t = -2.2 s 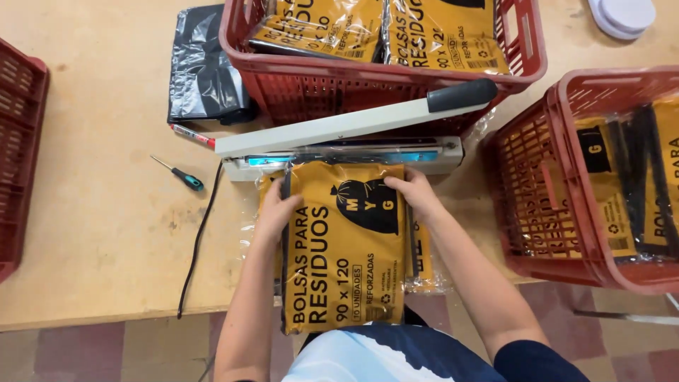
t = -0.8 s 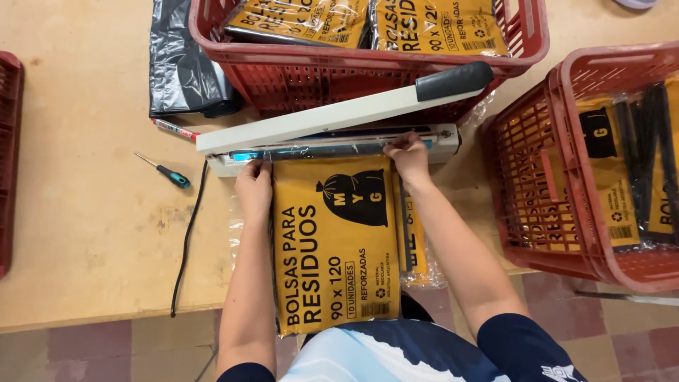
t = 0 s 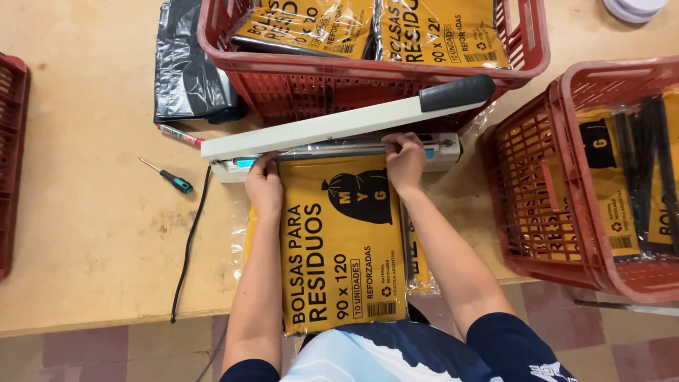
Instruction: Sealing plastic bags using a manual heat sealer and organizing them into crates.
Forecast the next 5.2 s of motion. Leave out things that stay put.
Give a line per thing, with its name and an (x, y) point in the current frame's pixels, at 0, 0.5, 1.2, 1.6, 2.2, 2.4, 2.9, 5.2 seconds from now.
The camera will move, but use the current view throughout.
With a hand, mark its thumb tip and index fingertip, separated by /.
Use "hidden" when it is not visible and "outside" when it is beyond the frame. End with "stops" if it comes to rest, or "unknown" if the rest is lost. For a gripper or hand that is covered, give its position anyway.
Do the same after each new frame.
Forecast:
white heat sealer lever with black grip: (348, 120) (346, 123) (336, 141) (335, 140) (334, 140) (335, 138) (347, 121) (347, 121)
yellow pack of trash bags: (342, 242) (342, 242) (339, 240) (339, 237) (338, 239) (340, 238) (342, 244) (305, 1)
yellow pack of trash bags: (667, 175) (667, 175) (667, 175) (667, 175) (667, 175) (667, 175) (667, 175) (474, 124)
left hand: (271, 165)/(278, 154) (270, 161)/(263, 162) (281, 175)/(270, 176) (292, 207)/(275, 207) (295, 208)/(282, 207) (297, 218)/(284, 217) (292, 245)/(290, 239) (468, 210)/(437, 181)
right hand: (392, 144)/(386, 142) (355, 110)/(361, 113) (347, 126)/(363, 126) (348, 125)/(363, 130) (347, 125)/(363, 130) (350, 125)/(362, 129) (388, 172)/(391, 150) (421, 253)/(420, 214)

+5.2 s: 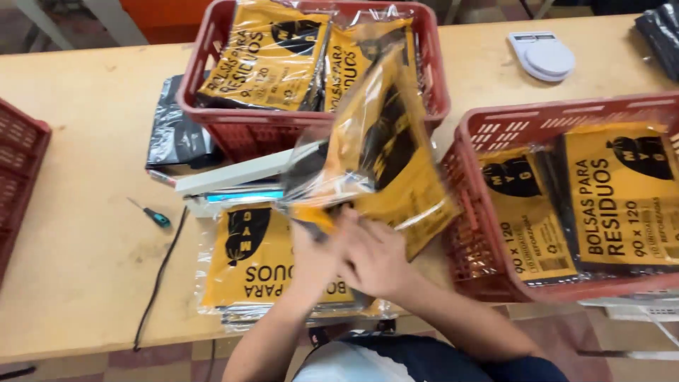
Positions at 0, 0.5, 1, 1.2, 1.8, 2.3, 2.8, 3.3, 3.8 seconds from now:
white heat sealer lever with black grip: (284, 162) (284, 162) (284, 162) (284, 162) (284, 162) (284, 162) (284, 162) (290, 185) (292, 186)
yellow pack of trash bags: (377, 159) (285, 267) (293, 276) (293, 277) (294, 276) (298, 271) (299, 272) (301, 272) (296, 266)
left hand: (362, 222)/(343, 202) (245, 235)/(245, 224) (243, 209)/(246, 216) (239, 208)/(240, 207) (233, 203)/(236, 202) (238, 204)/(231, 206) (239, 208)/(232, 209) (241, 208)/(232, 211) (256, 232)/(245, 232)
right hand: (342, 268)/(340, 234) (328, 227)/(331, 210) (337, 194)/(336, 194) (342, 195)/(341, 193) (343, 195)/(341, 191) (341, 190)/(339, 188) (320, 185)/(324, 184) (289, 172)/(309, 176) (290, 174)/(308, 176)

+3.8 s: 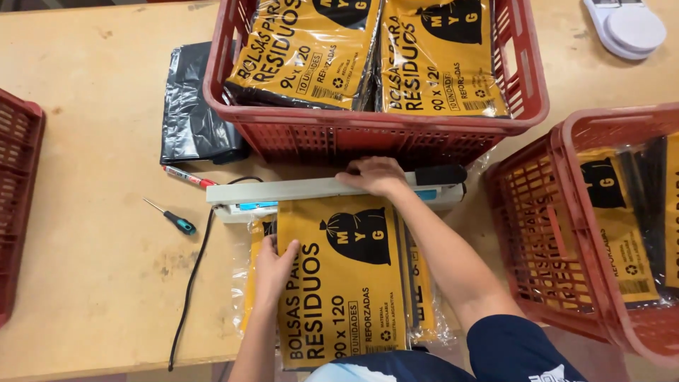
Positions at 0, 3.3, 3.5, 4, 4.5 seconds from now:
yellow pack of trash bags: (342, 279) (455, 68) stops
yellow pack of trash bags: (669, 218) outside (437, 268) (351, 292) (346, 280)
left hand: (297, 241)/(281, 237) outside/(485, 299) (394, 332)/(400, 213) (302, 248)/(304, 233) (289, 199)/(287, 198)
right hand: (336, 175)/(351, 172) outside (401, 285)/(415, 288) (372, 231)/(392, 209) (391, 196)/(389, 192)

